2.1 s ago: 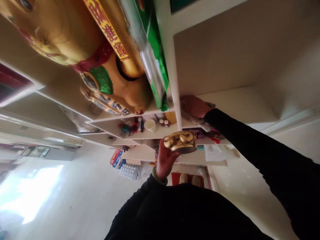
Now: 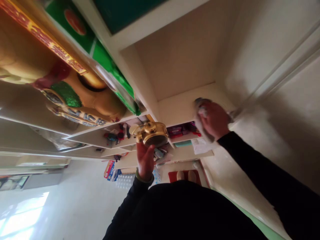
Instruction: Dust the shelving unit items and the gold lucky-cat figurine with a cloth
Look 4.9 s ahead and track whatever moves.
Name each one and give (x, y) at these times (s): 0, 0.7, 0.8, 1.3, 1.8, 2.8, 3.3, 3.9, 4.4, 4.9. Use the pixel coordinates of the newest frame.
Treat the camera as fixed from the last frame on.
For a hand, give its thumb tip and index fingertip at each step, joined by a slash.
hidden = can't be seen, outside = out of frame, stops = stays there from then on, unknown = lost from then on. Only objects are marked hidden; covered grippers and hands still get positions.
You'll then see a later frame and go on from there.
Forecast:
gold alarm clock: (151, 134) (159, 133) (159, 133) (164, 133) (177, 115) (178, 121) (161, 139) (154, 144) (149, 147) (154, 142)
grey dusting cloth: (202, 119) (216, 114) (210, 116) (211, 116) (218, 114) (202, 106) (182, 114) (174, 129) (171, 130) (172, 124)
left hand: (153, 143)/(145, 133) (159, 143)/(151, 131) (158, 143)/(151, 132) (164, 143)/(156, 132) (178, 125)/(170, 113) (178, 130)/(171, 118) (161, 148)/(154, 136) (153, 154)/(146, 142) (149, 157)/(141, 144) (154, 152)/(147, 140)
right hand: (198, 113)/(196, 106) (214, 109)/(210, 104) (207, 110)/(204, 106) (206, 108)/(203, 102) (209, 116)/(206, 106) (190, 105)/(189, 97) (173, 104)/(173, 101) (163, 118)/(160, 117) (166, 127)/(160, 123) (159, 107)/(158, 105)

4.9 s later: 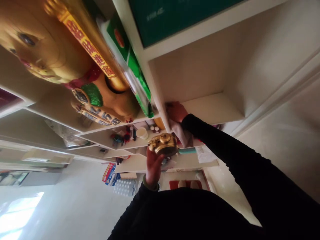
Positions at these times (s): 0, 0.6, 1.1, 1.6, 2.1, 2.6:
grey dusting cloth: (179, 129) (179, 128) (178, 131) (179, 136) (178, 122) hidden
right hand: (168, 112)/(166, 110) (169, 110)/(168, 109) (169, 115)/(167, 114) (172, 130)/(169, 127) (177, 107)/(174, 105) unknown

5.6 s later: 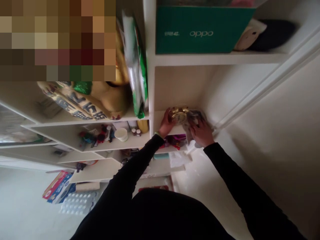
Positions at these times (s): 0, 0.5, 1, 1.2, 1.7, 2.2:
grey dusting cloth: (194, 123) (195, 124) (189, 118) (182, 118) (182, 120) (187, 125)
right hand: (191, 127)/(190, 118) (192, 123)/(190, 119) (190, 106)/(189, 103) (185, 106)/(182, 105) (189, 106)/(185, 106) (194, 109)/(189, 112)

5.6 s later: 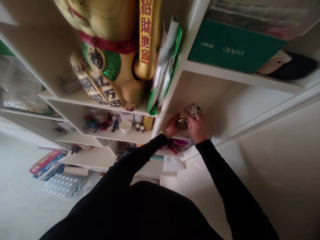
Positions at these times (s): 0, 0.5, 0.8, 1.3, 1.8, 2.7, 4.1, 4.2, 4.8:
grey dusting cloth: (194, 113) (197, 131) (193, 120) (187, 121) (190, 138) (187, 128) (187, 123) (188, 123) (194, 135)
right hand: (188, 117)/(183, 109) (199, 123)/(198, 118) (188, 120)/(187, 113) (179, 127)/(174, 121) (196, 127)/(196, 120) (183, 129)/(183, 121) (182, 121)/(183, 111) (181, 125)/(182, 115) (200, 117)/(198, 117)

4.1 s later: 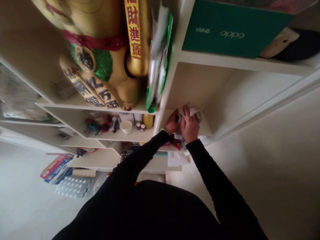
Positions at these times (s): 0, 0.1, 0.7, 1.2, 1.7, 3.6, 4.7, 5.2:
gold alarm clock: (180, 117) (180, 116) (186, 115) (184, 113) (184, 113) (184, 114) (184, 113) (181, 111)
grey dusting cloth: (189, 117) (189, 118) (196, 129) (195, 129) (192, 128) (195, 127) (186, 135) (185, 134)
left hand: (183, 117)/(181, 109) (183, 118)/(182, 109) (180, 118)/(180, 108) (190, 120)/(179, 106) (189, 119)/(179, 105) (189, 120)/(180, 105) (190, 118)/(180, 103) (187, 115)/(177, 106)
right hand: (182, 116)/(183, 106) (182, 119)/(182, 110) (201, 110)/(199, 110) (198, 110)/(197, 110) (189, 108)/(184, 105) (200, 113)/(194, 112) (186, 127)/(187, 123) (187, 123)/(187, 118)

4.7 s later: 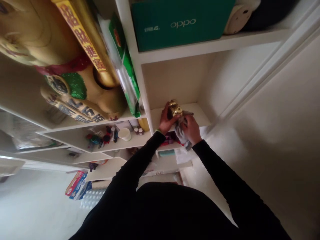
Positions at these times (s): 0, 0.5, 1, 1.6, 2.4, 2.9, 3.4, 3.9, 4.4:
grey dusting cloth: (183, 131) (181, 130) (189, 128) (194, 120) (180, 122) (175, 131) (174, 134) (172, 123) (173, 127)
left hand: (181, 114)/(170, 101) (177, 112)/(168, 105) (177, 112)/(172, 108) (169, 106)/(166, 105) (168, 106)/(163, 107) (168, 106)/(167, 109) (166, 107)/(162, 109) (165, 108)/(163, 109) (173, 110)/(165, 109)
right hand: (181, 123)/(181, 119) (180, 119)/(180, 114) (188, 108)/(187, 107) (198, 108)/(193, 108) (174, 126)/(174, 115) (180, 114)/(181, 106) (176, 125)/(174, 127) (170, 118)/(172, 111) (169, 115)/(172, 114)

